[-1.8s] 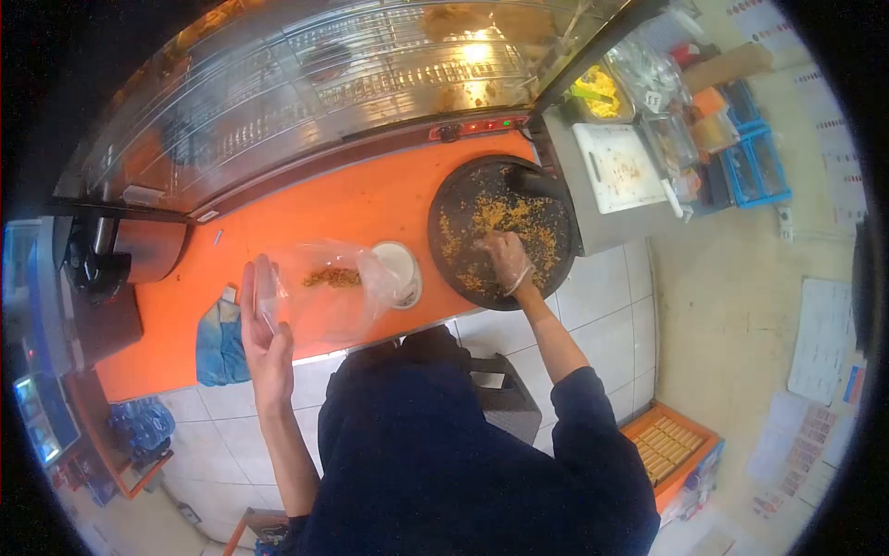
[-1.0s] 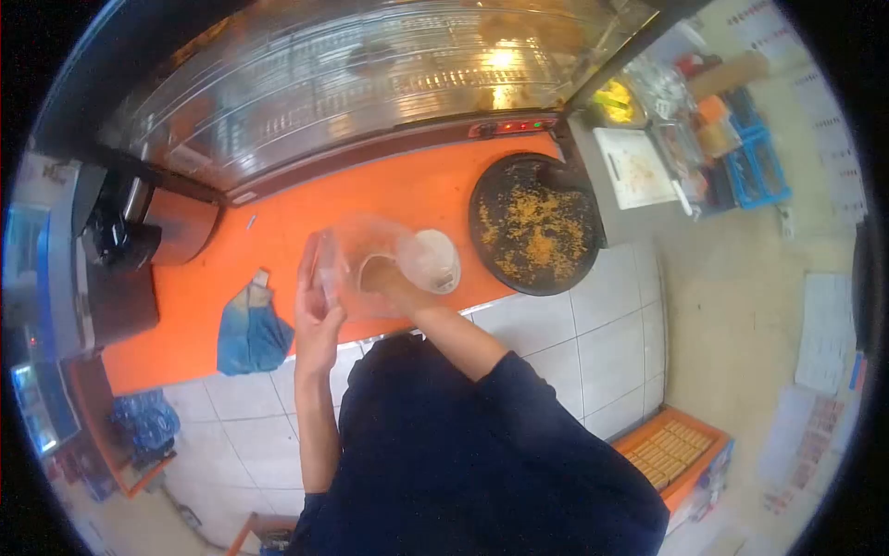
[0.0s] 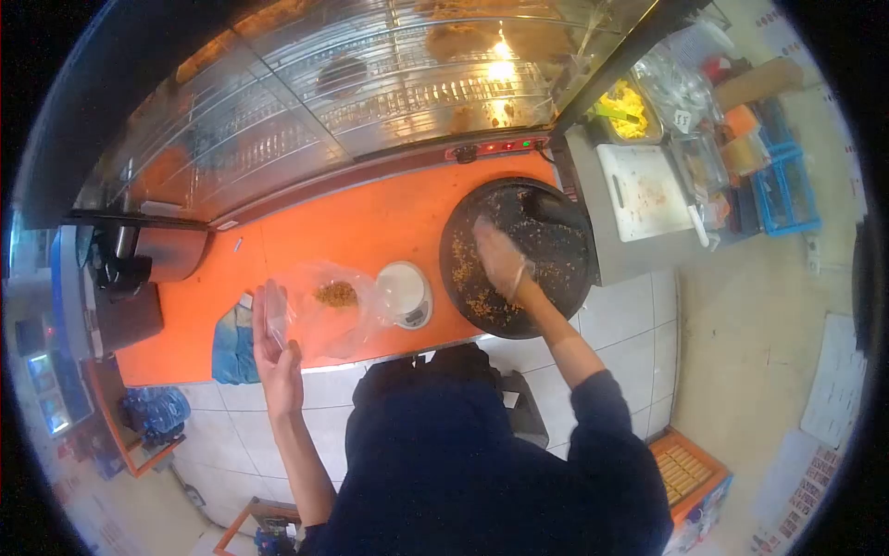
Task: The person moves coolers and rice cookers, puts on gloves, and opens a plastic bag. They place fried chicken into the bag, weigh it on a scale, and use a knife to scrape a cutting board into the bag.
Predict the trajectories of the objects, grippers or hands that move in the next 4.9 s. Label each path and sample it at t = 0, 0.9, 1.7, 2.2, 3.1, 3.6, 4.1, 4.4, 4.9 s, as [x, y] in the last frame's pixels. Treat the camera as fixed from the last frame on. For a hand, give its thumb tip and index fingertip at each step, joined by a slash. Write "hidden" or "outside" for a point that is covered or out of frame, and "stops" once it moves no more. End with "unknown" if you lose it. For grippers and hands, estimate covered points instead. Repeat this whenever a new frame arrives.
clear plastic bag: [328, 306] [334, 305] [337, 293] [335, 298] [311, 318] [294, 319] [293, 318] [298, 318] [301, 317]
dark stone pestle: [550, 208] [556, 216] [643, 192] [643, 206] stops
fried chicken crumbs: [335, 293] [344, 292] [348, 280] [344, 284] [312, 304] [302, 312] [291, 321] [296, 316] [309, 308]
left hand: [300, 347]/[262, 288] [300, 331]/[257, 288] [301, 321]/[260, 275] [295, 328]/[256, 271] [311, 355]/[283, 317] [300, 359]/[272, 298] [287, 356]/[258, 294] [288, 356]/[264, 299] [270, 352]/[237, 303]
right hand: [483, 254]/[477, 233] [533, 228]/[537, 207] [632, 182]/[642, 172] [472, 238]/[473, 209] [473, 263]/[463, 247] [469, 284]/[466, 255] [516, 269]/[516, 262] [435, 290]/[424, 268] [471, 299]/[472, 274]

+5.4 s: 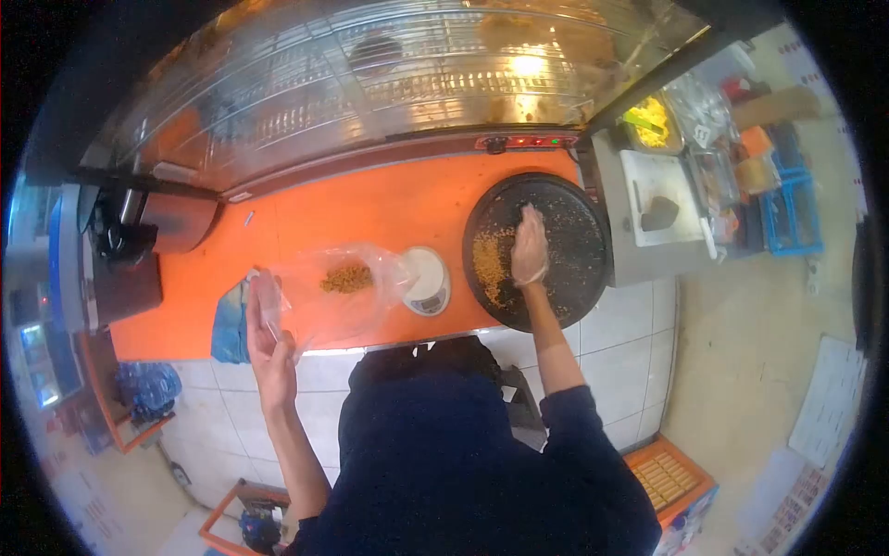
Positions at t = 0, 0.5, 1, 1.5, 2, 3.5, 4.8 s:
clear plastic bag: [338, 292] [340, 295] [323, 300] [316, 299] [335, 290] [354, 286] [350, 290]
fried chicken crumbs: [347, 278] [349, 284] [321, 298] [323, 289] [348, 276] [366, 273] [362, 275]
left hand: [293, 334]/[256, 279] [301, 338]/[263, 281] [298, 344]/[267, 284] [270, 337]/[239, 281] [288, 336]/[252, 280] [307, 324]/[266, 279] [305, 331]/[265, 288]
right hand: [519, 228]/[521, 211] [502, 293]/[489, 279] [473, 253]/[467, 248] [538, 266]/[543, 247] [550, 202]/[569, 189] [491, 244]/[489, 233] [549, 266]/[556, 245]

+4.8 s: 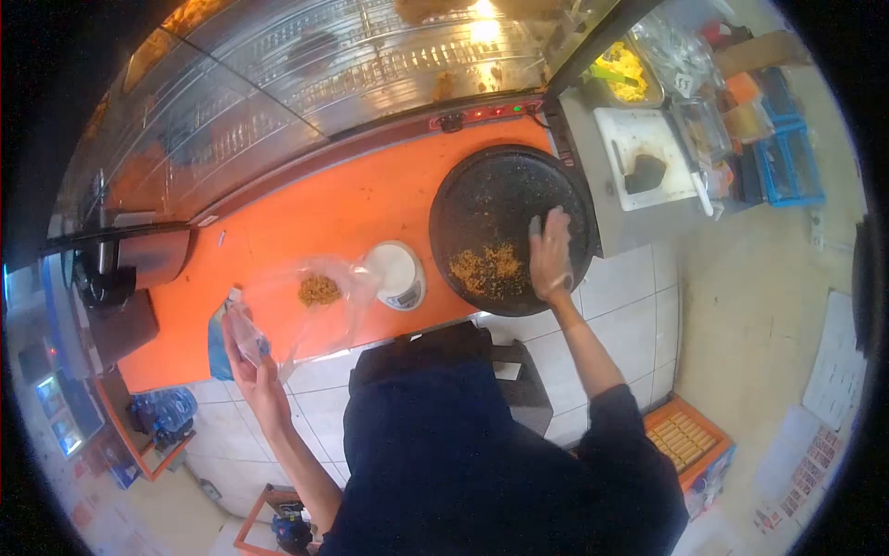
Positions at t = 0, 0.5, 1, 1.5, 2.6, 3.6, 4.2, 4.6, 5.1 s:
white cutting board: [646, 157] [646, 157] [646, 157] [646, 157] [646, 157] [646, 157] [650, 157] [642, 159] [659, 193]
dark stone pestle: [645, 172] [645, 172] [645, 172] [645, 172] [645, 172] [645, 172] [662, 175] [711, 193] [703, 166]
left hand: [270, 355]/[227, 319] [274, 359]/[233, 310] [275, 359]/[232, 315] [269, 365]/[235, 313] [272, 363]/[240, 308] [300, 330]/[257, 287] [618, 148]/[605, 138] [606, 151]/[596, 143] [616, 197]/[610, 181]
right hand: [523, 246]/[529, 222] [517, 268]/[513, 237] [470, 287]/[462, 265] [474, 268]/[472, 258] [454, 276]/[459, 270] [652, 202]/[670, 202] [668, 179]/[660, 176] [703, 204]/[710, 195] [686, 179]/[697, 158]

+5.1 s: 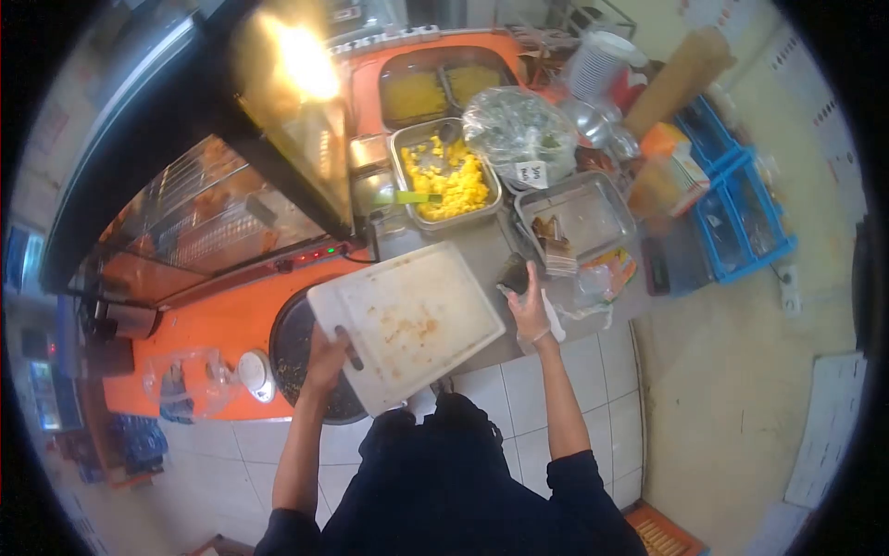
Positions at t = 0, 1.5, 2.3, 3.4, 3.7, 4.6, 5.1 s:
white cutting board: [407, 324] [251, 403] [259, 396] stops
white-handled knife: [546, 306] [308, 371] [298, 399] [281, 394] [263, 397] [283, 394] [338, 346]
dark stone pestle: [515, 275] [469, 263] stops
left hand: [346, 332]/[346, 317] [246, 412]/[216, 383] [243, 403]/[217, 379] [240, 399]/[214, 378] [242, 400]/[216, 381] [245, 409]/[214, 382] [246, 412]/[213, 386]
right hand: [508, 294]/[532, 263] [371, 442]/[366, 413] [358, 463]/[353, 432] [339, 450]/[332, 416] [326, 457]/[316, 423] [346, 452]/[334, 423] [378, 387]/[371, 364]

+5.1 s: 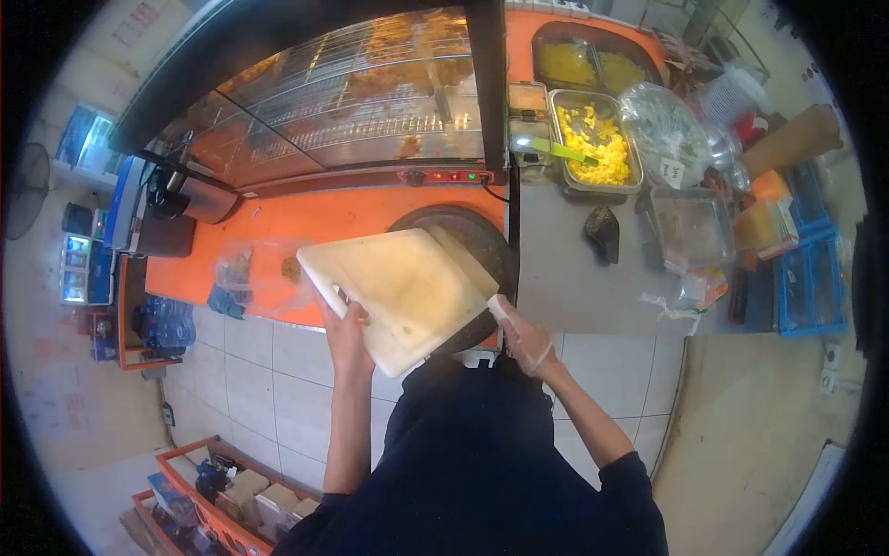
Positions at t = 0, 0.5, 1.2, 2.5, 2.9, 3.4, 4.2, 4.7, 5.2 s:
white cutting board: [394, 295] [396, 295] [396, 297] [269, 402] [211, 388] [239, 280] [237, 263] stops
white-handled knife: [472, 270] [427, 298] [474, 270] [453, 268] [431, 274] [459, 268] [590, 283] stops
left hand: [362, 312]/[323, 275] [363, 310]/[325, 274] [360, 319]/[334, 287] [279, 477]/[251, 457] [225, 433]/[209, 431] [236, 317]/[231, 310] [233, 281]/[219, 272] [229, 283]/[230, 278] [221, 276]/[222, 264]
right hand: [505, 320]/[502, 297] [485, 368]/[479, 339] [510, 323]/[506, 304] [492, 299]/[486, 275] [395, 334]/[388, 323] [488, 320]/[501, 302] [464, 235]/[484, 226] [407, 257]/[402, 240] [445, 253]/[447, 234]

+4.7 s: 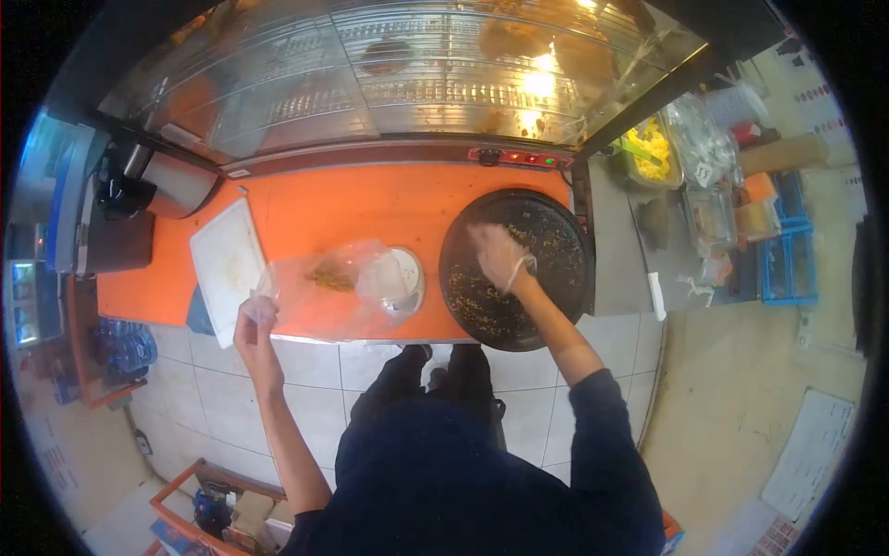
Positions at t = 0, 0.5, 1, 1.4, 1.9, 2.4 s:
clear plastic bag: [328, 286] [312, 284] [306, 286] [306, 287] [308, 286] [312, 270]
left hand: [270, 312]/[268, 304] [255, 303]/[246, 282] [244, 306]/[237, 284] [242, 305]/[231, 282] [252, 317]/[235, 274] [227, 278]/[198, 238]
right hand: [485, 248]/[478, 228] [532, 243]/[532, 222] [568, 275]/[571, 255] [479, 313]/[475, 293] [462, 311]/[463, 308] [354, 285]/[354, 244]

